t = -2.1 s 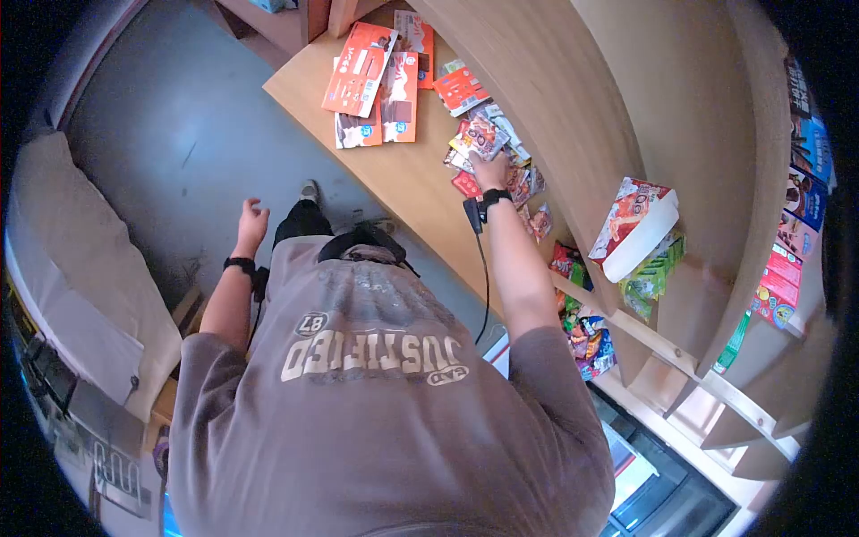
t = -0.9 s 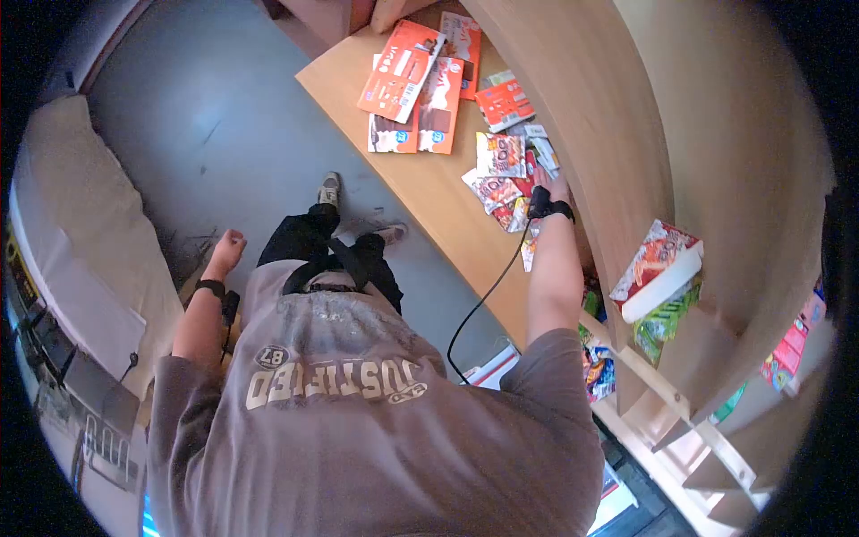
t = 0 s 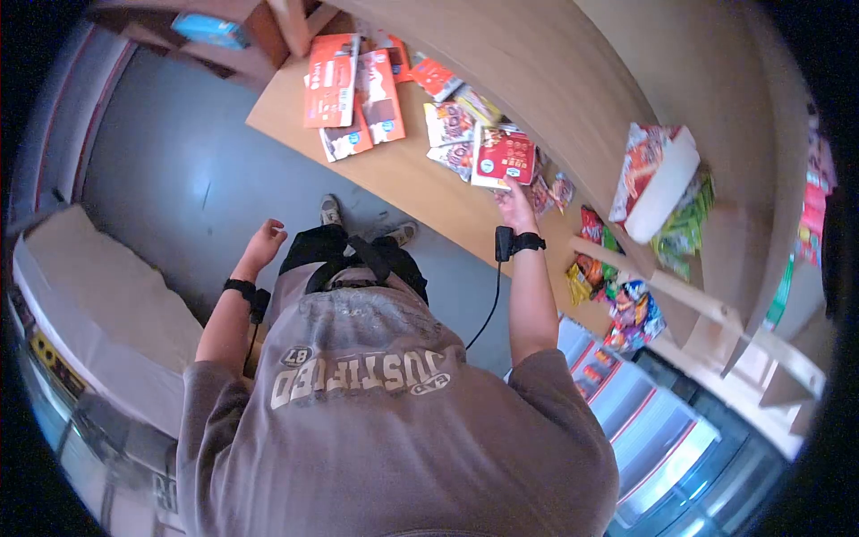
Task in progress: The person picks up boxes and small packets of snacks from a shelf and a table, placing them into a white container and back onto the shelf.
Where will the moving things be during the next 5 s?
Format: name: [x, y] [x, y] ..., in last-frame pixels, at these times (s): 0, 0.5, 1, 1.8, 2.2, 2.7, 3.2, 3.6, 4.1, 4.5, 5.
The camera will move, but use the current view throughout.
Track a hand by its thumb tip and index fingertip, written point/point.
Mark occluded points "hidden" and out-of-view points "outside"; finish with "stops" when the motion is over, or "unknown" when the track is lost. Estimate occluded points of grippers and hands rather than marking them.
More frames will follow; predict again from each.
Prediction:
yellow mushroom biscuit box: [478, 105] [478, 105] [478, 105] [478, 105] [459, 123] [465, 125] [533, 187] [706, 368] [786, 366] [791, 345] [794, 301]
green snack box: [780, 295] [780, 295] [780, 295] [780, 295] [780, 295] [780, 295] [780, 295] [782, 299] [812, 287] [815, 280] [811, 259]
white and yellow cracker box: hidden [509, 181] [497, 195] stops
white and yellow cracker box: hidden [522, 166] [533, 191] stops
red nut packet: [503, 157] [533, 192] [446, 220] [485, 189] hidden hidden hidden hidden hidden hidden hidden
left hand: [285, 234]/[280, 227] [387, 178]/[382, 157] [429, 180]/[423, 162] [459, 177]/[462, 172] [429, 139]/[433, 99] [437, 137]/[437, 107] [470, 203]/[511, 151] [631, 352]/[715, 315] [759, 365]/[795, 353] [768, 351]/[785, 338] [767, 332]/[785, 321]
right hand: [506, 178]/[508, 173] [538, 211]/[540, 204] [495, 238]/[486, 240] [501, 203]/[492, 194] [529, 232]/[524, 228] [650, 332]/[648, 319] [725, 346]/[742, 337] [762, 333]/[786, 327] [804, 321]/[817, 318] [810, 328]/[814, 311] [793, 322]/[819, 296]

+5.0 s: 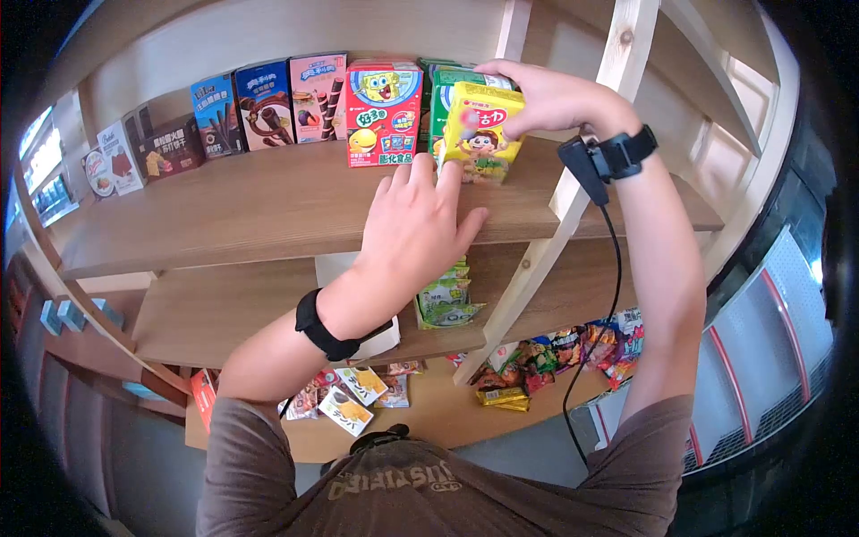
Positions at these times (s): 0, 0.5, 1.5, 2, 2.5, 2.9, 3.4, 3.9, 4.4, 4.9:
yellow mushroom biscuit box: [482, 133] [460, 120] stops
green snack box: [447, 97] [439, 75] [449, 70] [455, 69] [455, 69] [455, 69] hidden hidden hidden hidden
white and yellow cracker box: [346, 411] [346, 411] [346, 411] [346, 411] [346, 411] [346, 411] [346, 411] [338, 417] [363, 434] [353, 435]
left hand: [475, 211]/[451, 171] [469, 213]/[448, 176] [469, 216]/[451, 185] [462, 293]/[460, 276] [342, 432]/[337, 428] [297, 483]/[293, 484] [275, 485]/[271, 484] [252, 463]/[254, 464] [242, 444]/[242, 445] [210, 423]/[196, 425]
right hand: [500, 132]/[475, 72] [472, 118]/[467, 69] [468, 131]/[485, 68] [519, 317]/[539, 293] [424, 428]/[428, 426] [399, 418]/[410, 408] [374, 411]/[376, 415] [355, 426]/[356, 428] [374, 448]/[386, 439] [361, 449]/[374, 441]

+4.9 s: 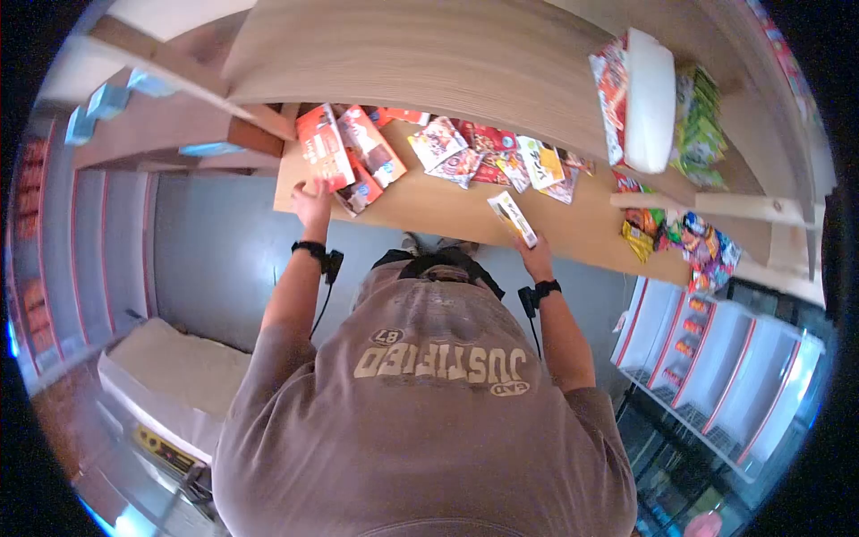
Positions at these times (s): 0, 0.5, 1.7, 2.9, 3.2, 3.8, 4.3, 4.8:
white and yellow cracker box: [513, 219] [534, 207] [422, 193] [454, 182] [442, 187] [468, 197] [476, 201] [474, 206]
white and yellow cracker box: [541, 162] [541, 162] [538, 168] [492, 198] [472, 198] [464, 209] [472, 215] [466, 222]
flat orange and white box: [325, 148] [356, 150] [362, 153] stops
left hand: [324, 181]/[298, 184] [376, 180]/[354, 178] [411, 214]/[407, 198] [446, 207]/[449, 186] [440, 213]/[445, 194] [446, 216]/[441, 179] [445, 215]/[444, 183] [415, 209]/[405, 189]
right hand: [516, 238]/[528, 232] [536, 227]/[533, 223] [534, 178]/[556, 167] [497, 222]/[497, 208] [471, 220]/[475, 205] [478, 224]/[494, 191] [487, 229]/[503, 196] [482, 235]/[488, 211]

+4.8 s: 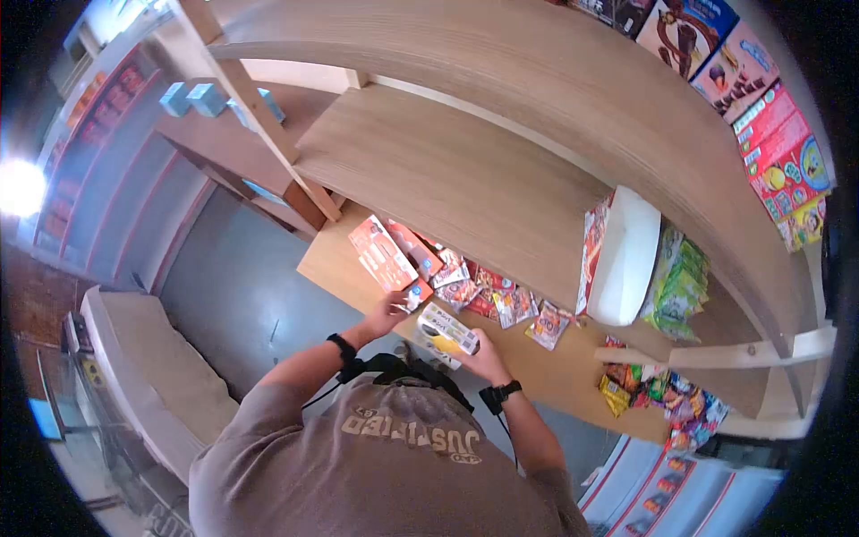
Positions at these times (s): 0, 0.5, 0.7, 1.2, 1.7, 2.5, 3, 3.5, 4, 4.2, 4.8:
white and yellow cracker box: [452, 326] [429, 143] [398, 95] [386, 68] [392, 68] hidden hidden hidden hidden hidden hidden
white and yellow cracker box: [443, 338] [422, 164] [398, 114] [393, 87] [401, 85] hidden hidden hidden hidden hidden hidden
red nut packet: [491, 279] [491, 279] [491, 279] [491, 279] [491, 279] [491, 279] [492, 262] [496, 267] [423, 238] stops
red nut packet: hidden hidden hidden hidden hidden hidden hidden [477, 264] [430, 271] stops
left hand: [406, 315]/[404, 296] [320, 345]/[311, 329] [309, 339]/[300, 322] [274, 334]/[266, 321] [271, 319]/[265, 308] [288, 340]/[285, 333] [281, 360]/[276, 352] [301, 376]/[296, 368] [310, 383]/[304, 374] [308, 390]/[300, 382] [310, 403]/[302, 396]
right hand: [452, 353]/[465, 336] [432, 200]/[465, 162] [397, 124]/[425, 97] [385, 102]/[416, 72] [393, 91]/[416, 82] [448, 307]/[458, 308] [486, 280]/[506, 280] [510, 271]/[509, 265] [501, 271]/[506, 276] [507, 263]/[518, 266] [505, 256]/[512, 251]

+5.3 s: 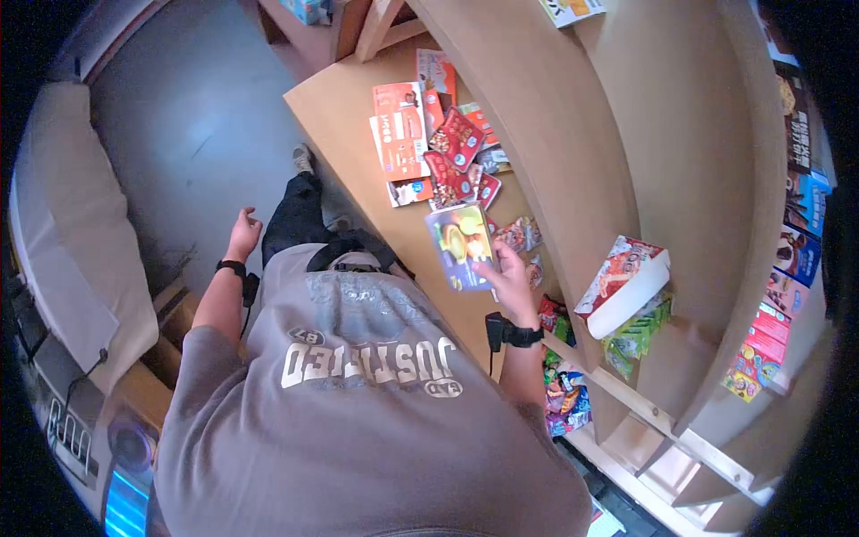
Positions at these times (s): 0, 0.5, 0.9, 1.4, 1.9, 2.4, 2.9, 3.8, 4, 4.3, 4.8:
purple and yellow snack box: [463, 247] [604, 71] [609, 60] [604, 47] [609, 58] stops
purple and yellow snack box: hidden hidden hidden hidden hidden hidden hidden [505, 215] [508, 250] [486, 268] [604, 66]
left hand: [258, 223]/[252, 209] [262, 216]/[256, 204] [253, 218]/[247, 208] [257, 203]/[252, 191] [252, 234]/[247, 223] [246, 256]/[241, 246] [248, 261]/[242, 253] [242, 244]/[236, 232] [240, 245]/[235, 234] [250, 207]/[247, 195] [233, 193]/[231, 183]
right hand: [481, 262]/[487, 247] [612, 81]/[629, 76] [618, 77]/[640, 75] [618, 64]/[639, 61] [452, 209]/[453, 202] [491, 161]/[498, 162] [510, 169]/[514, 168] [507, 211]/[513, 212] [508, 254]/[514, 246] [503, 306]/[515, 274] [611, 96]/[643, 96]

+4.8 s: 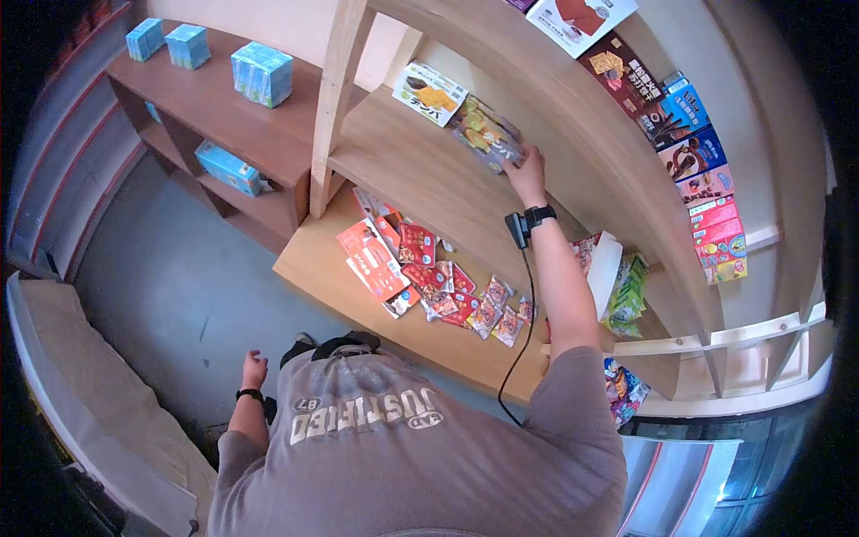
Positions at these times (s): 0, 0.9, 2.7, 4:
left hand: [263, 358]/[258, 350] [241, 363]/[236, 355] [500, 244]/[496, 237] [504, 324]/[520, 308]
right hand: [501, 158]/[523, 140] [489, 148]/[510, 153] [450, 450]/[444, 446] [512, 354]/[508, 326]

